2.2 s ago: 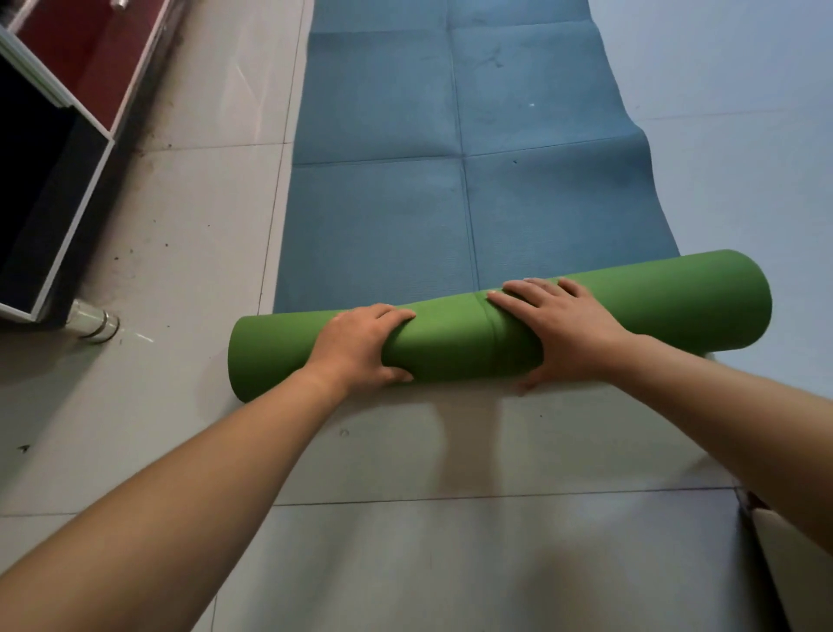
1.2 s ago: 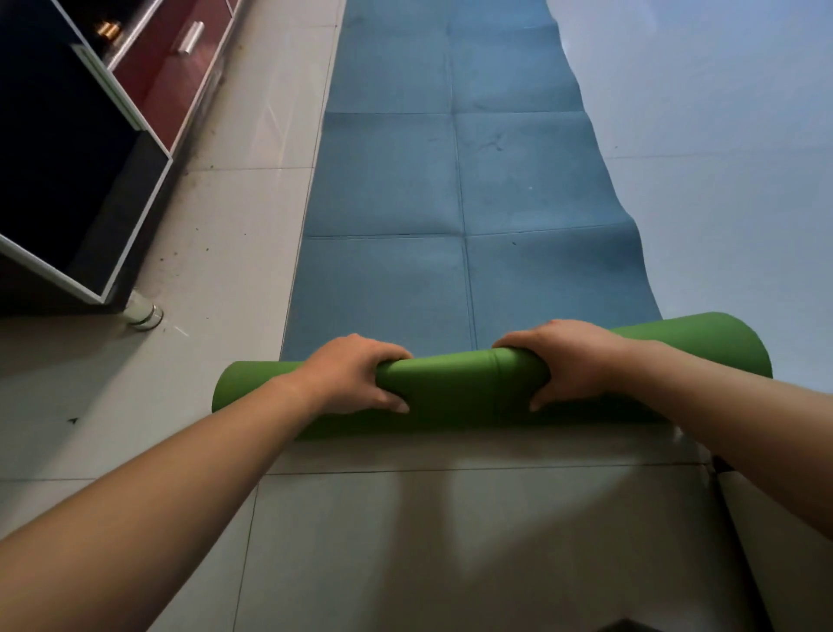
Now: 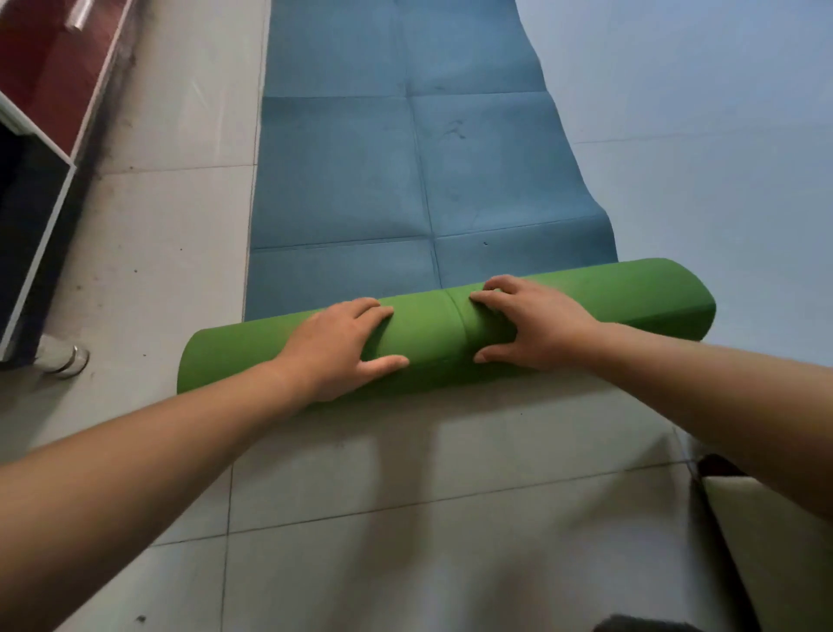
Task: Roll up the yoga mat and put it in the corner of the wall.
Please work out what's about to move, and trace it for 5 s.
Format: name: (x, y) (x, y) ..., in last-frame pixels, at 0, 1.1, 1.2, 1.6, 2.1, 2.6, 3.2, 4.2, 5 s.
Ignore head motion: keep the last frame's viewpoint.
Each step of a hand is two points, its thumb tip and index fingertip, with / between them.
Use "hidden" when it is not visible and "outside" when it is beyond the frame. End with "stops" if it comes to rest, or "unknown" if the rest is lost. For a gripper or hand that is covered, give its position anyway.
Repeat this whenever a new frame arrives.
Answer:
green and blue yoga mat: (442, 297) (447, 212) (443, 207) (416, 183) (409, 161) (419, 120) (434, 99) (399, 69) (421, 48)
left hand: (409, 358)/(389, 303) (385, 256)/(406, 214) (397, 259)/(414, 211) (405, 220)/(408, 188) (372, 198)/(375, 166) (360, 183)/(371, 128) (377, 167)/(395, 103) (380, 102)/(389, 78) (388, 108)/(401, 57)
right hand: (472, 361)/(467, 291) (459, 260)/(471, 223) (459, 256)/(472, 212) (457, 215)/(464, 194) (456, 218)/(445, 168) (439, 147)/(438, 106) (440, 136)/(434, 101) (424, 138)/(429, 82) (419, 86)/(420, 78)

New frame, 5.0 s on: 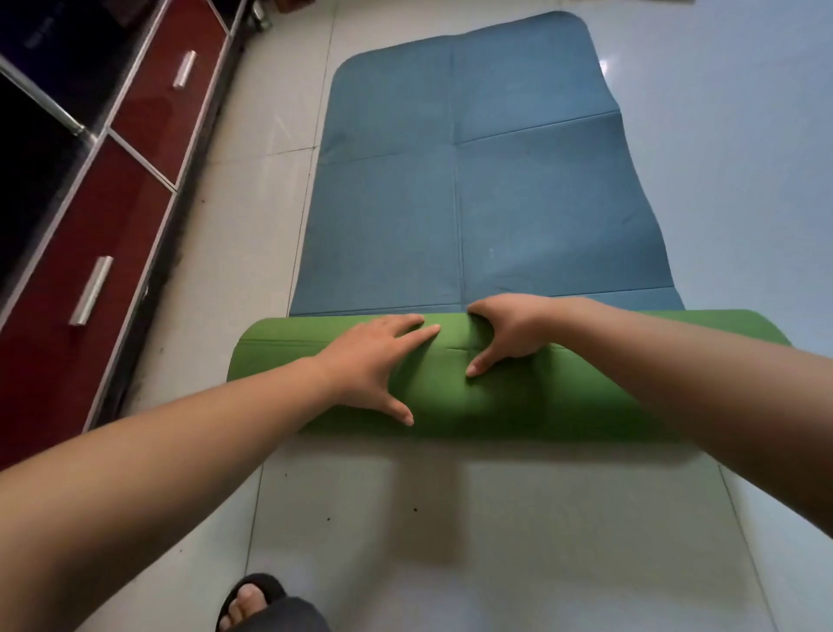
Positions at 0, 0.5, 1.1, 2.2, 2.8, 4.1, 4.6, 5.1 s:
green and blue yoga mat: (469, 306) (457, 292) (448, 298) (445, 247) (440, 223) (451, 166) (450, 151) (476, 128)
left hand: (413, 424)/(439, 321) (415, 359)/(434, 286) (388, 375)/(407, 296) (418, 324)/(431, 246) (423, 262)/(420, 221) (439, 197)/(449, 162) (454, 178)/(459, 142) (459, 161)/(458, 118)
right hand: (462, 375)/(470, 322) (493, 400)/(498, 297) (492, 395)/(480, 299) (495, 281)/(516, 242) (482, 293)/(488, 216) (477, 204)/(487, 158) (475, 188)/(479, 142) (475, 141)/(473, 123)

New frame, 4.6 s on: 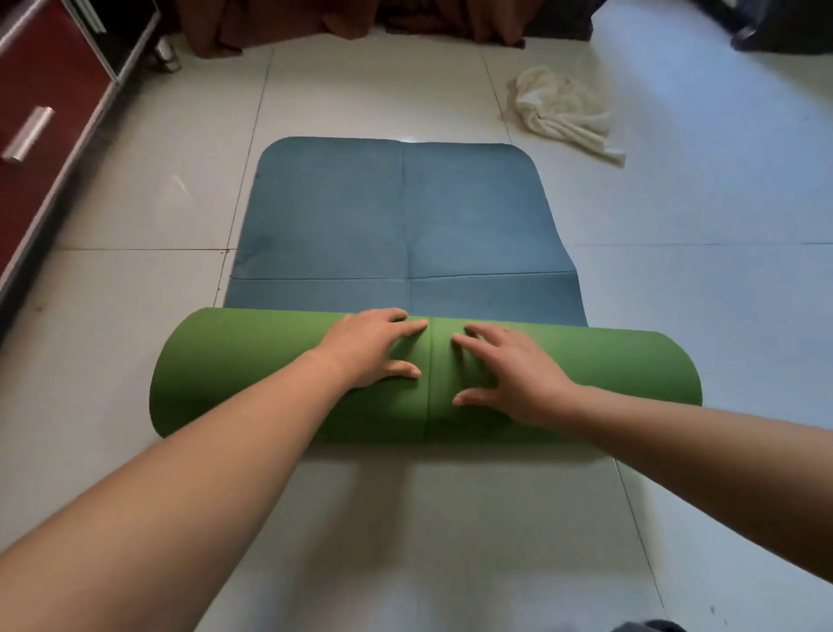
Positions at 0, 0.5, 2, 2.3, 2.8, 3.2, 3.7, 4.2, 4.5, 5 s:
green and blue yoga mat: (419, 332) (448, 303) (421, 234) (443, 226) (438, 199) (416, 184) (429, 178) (461, 170) (449, 158) (420, 139)
left hand: (423, 370)/(427, 315) (432, 356)/(427, 287) (410, 272)/(400, 214) (424, 241)/(403, 198) (419, 171)/(409, 174) (423, 198)/(417, 155) (399, 210)/(407, 148) (411, 190)/(430, 135) (417, 164)/(431, 128) (435, 170)/(450, 110)
right hand: (451, 395)/(454, 326) (450, 327)/(439, 282) (445, 247)/(451, 212) (445, 212)/(451, 202) (482, 254)/(476, 198) (479, 200)/(480, 158) (478, 171)/(473, 150) (474, 174)/(479, 142) (497, 198)/(492, 139) (502, 143)/(505, 119)

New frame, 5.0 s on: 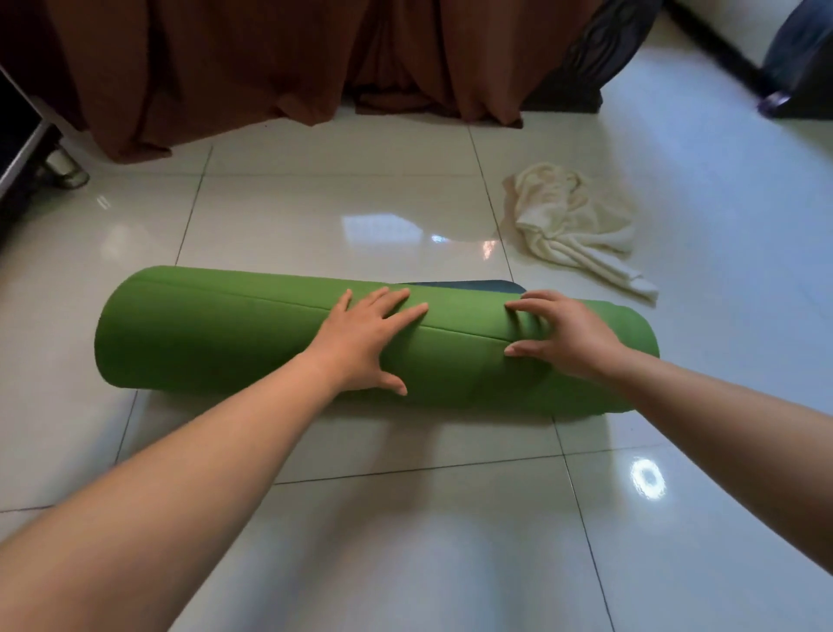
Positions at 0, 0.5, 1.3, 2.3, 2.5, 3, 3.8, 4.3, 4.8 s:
green and blue yoga mat: (384, 341) (409, 343) (431, 283) (398, 326) (372, 318) (349, 322) (410, 278) outside hidden
left hand: (406, 393)/(426, 299) (386, 387)/(414, 293) (449, 328)/(454, 247) (224, 334)/(217, 286) (167, 318)/(135, 275) (163, 311)/(144, 309) (146, 223)/(114, 204) outside unknown
right hand: (503, 352)/(506, 302) (503, 406)/(498, 299) (525, 312)/(528, 252) (307, 341)/(316, 258) (307, 332)/(321, 254) (308, 348)/(320, 265) (365, 309)/(375, 213) outside/(749, 2) unknown

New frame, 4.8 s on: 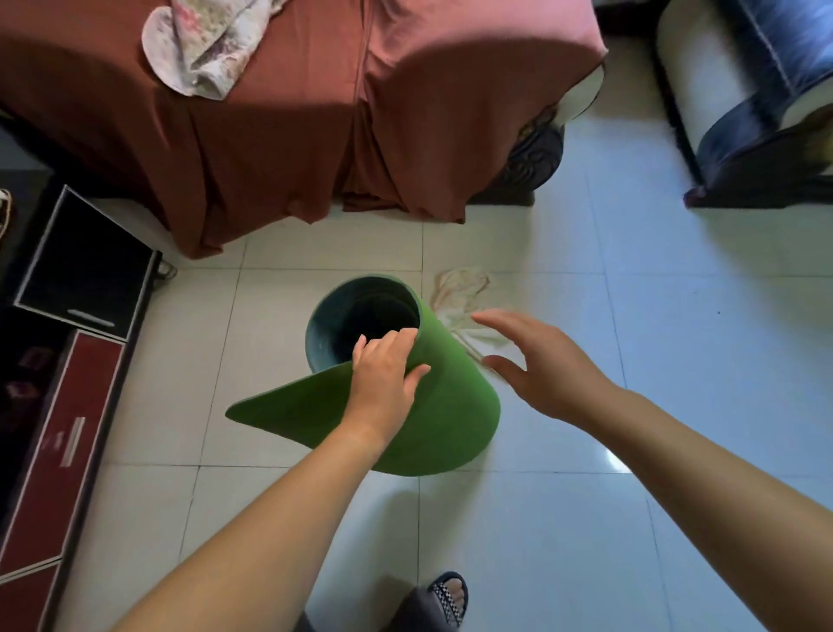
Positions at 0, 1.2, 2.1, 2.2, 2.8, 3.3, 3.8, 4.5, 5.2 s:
green and blue yoga mat: (416, 384) (520, 284) (529, 295) (524, 317) hidden hidden hidden hidden hidden
left hand: (426, 361)/(417, 334) (506, 304)/(505, 280) (519, 355)/(522, 322) (515, 394)/(516, 351) unknown
right hand: (484, 356)/(470, 311) (588, 281)/(570, 239) (593, 314)/(563, 290) (589, 333)/(553, 310) unknown

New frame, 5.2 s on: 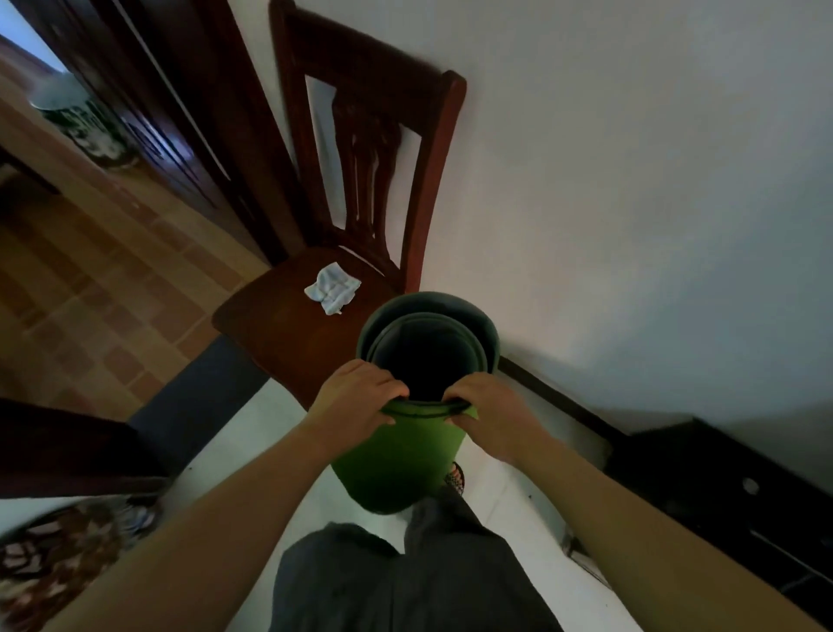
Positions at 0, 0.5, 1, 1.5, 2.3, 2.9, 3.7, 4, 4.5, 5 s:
green and blue yoga mat: (416, 404) (440, 343) (440, 335) (450, 330) (450, 323) (449, 323) (456, 335) stops
left hand: (398, 421)/(409, 390) (414, 347)/(429, 326) (419, 314)/(429, 295) (432, 302)/(440, 273) (405, 305)/(404, 299) (402, 296)/(405, 283) (411, 320)/(404, 299) (415, 324)/(409, 296) (423, 331)/(418, 304) (438, 293)/(435, 272)
right hand: (445, 415)/(442, 401) (458, 335)/(456, 327) (456, 308)/(457, 299) (467, 296)/(469, 286) (467, 296)/(470, 289) (451, 297)/(455, 278) (451, 306)/(458, 286) (450, 313)/(458, 293) (457, 324)/(462, 307) (471, 316)/(477, 299)

